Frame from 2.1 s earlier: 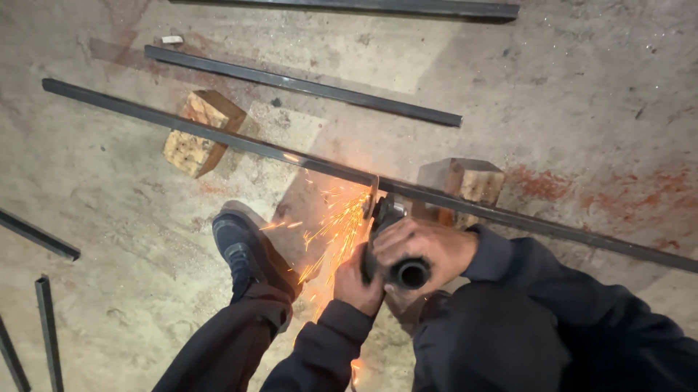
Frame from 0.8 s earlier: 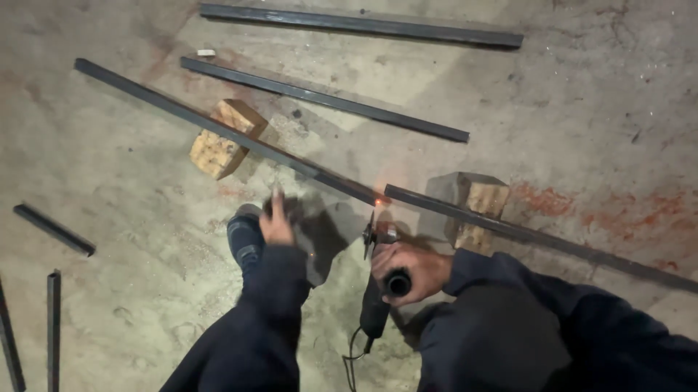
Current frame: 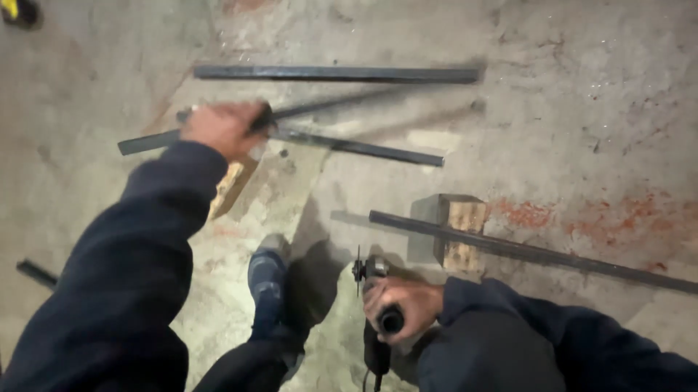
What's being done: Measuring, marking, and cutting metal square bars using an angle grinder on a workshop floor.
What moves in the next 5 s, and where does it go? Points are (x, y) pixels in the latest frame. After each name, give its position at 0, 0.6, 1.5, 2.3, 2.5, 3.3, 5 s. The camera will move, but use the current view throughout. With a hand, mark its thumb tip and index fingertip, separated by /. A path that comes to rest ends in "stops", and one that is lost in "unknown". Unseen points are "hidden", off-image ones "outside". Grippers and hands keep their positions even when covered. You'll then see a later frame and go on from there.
black angle grinder: (376, 310) (379, 301) (392, 334) (393, 285) (367, 285) (328, 269) (329, 270)
short square metal bar: (273, 115) (313, 136) (329, 139) (319, 131) (319, 131) (306, 129) (273, 93)
short square metal bar: (316, 140) (316, 140) (316, 140) (316, 140) (316, 140) (315, 128) (269, 83)
left hand: (264, 123)/(247, 106) (281, 144)/(281, 131) (302, 156)/(317, 128) (332, 333)/(371, 296) (347, 343)/(374, 304) (337, 300)/(312, 288) unknown
right hand: (382, 341)/(386, 329) (386, 331)/(384, 316) outside/(387, 386) (400, 375)/(424, 375) outside/(396, 383) (323, 144)/(329, 115) (325, 126)/(325, 90)

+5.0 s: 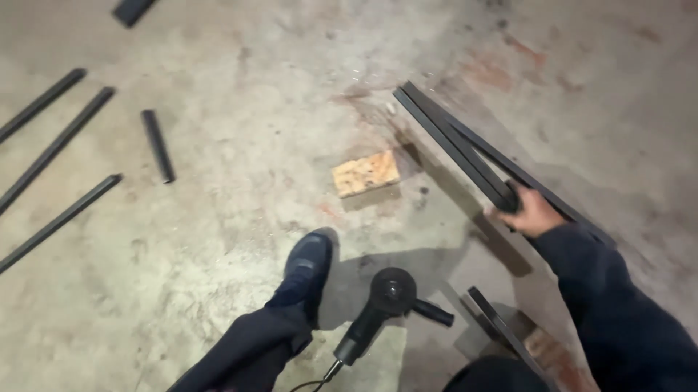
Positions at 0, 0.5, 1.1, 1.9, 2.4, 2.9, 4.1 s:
short square metal bar: (469, 161) (296, 191) (310, 207) (214, 253) (184, 243) outside outside
short square metal bar: (476, 155) (314, 174) (322, 192) (220, 241) (190, 235) (107, 336) (21, 357)
right hand: (489, 210)/(501, 184) (402, 249)/(393, 207) (367, 310)/(371, 285) (389, 289)/(382, 277) (357, 266)/(352, 254) (23, 294)/outside outside/(9, 163)

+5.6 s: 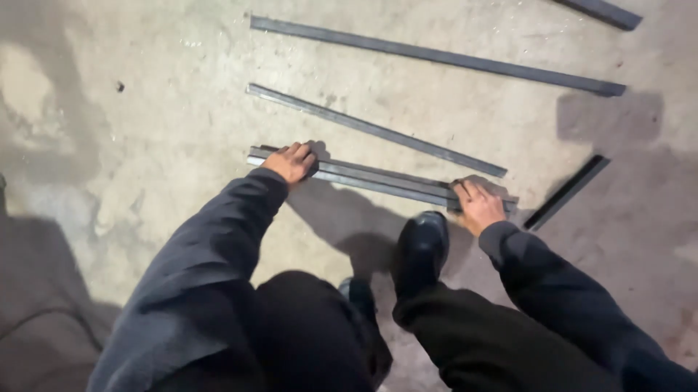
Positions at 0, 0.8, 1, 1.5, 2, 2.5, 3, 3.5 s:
short square metal bar: (380, 185) (374, 157) (364, 157) (361, 152) (367, 151) (377, 156) (404, 142) (405, 147)
short square metal bar: (382, 175) (376, 148) (367, 149) (363, 144) (370, 144) (380, 147) (406, 133) (407, 138)
short square metal bar: (376, 130) (376, 139) (367, 140) (365, 135) (371, 135) (382, 138) (408, 124) (408, 128)
left hand: (308, 168)/(310, 156) (282, 139)/(267, 103) (250, 111)/(240, 107) (249, 104)/(242, 108) (249, 102)/(240, 110) (263, 138)/(268, 106) (280, 133)/(287, 95) (310, 158)/(302, 124)
right hand: (448, 213)/(453, 185) (486, 186)/(515, 159) (515, 185)/(511, 175) (515, 184)/(513, 175) (511, 180)/(510, 175) (487, 190)/(501, 159) (514, 173)/(530, 138) (546, 202)/(545, 185)

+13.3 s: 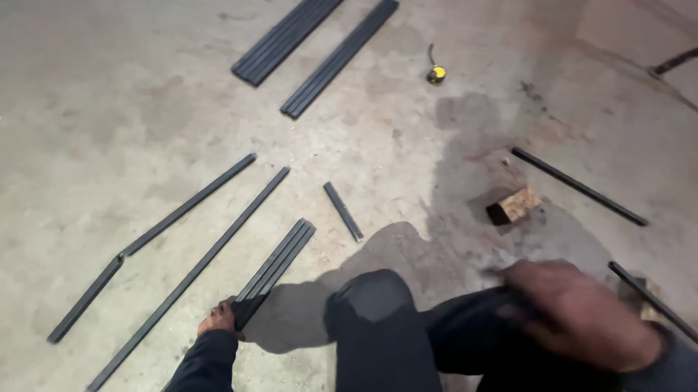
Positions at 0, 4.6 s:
long square metal bar: (191, 278) (481, 110)
left hand: (245, 340)/(224, 305) (420, 172)/(412, 190)

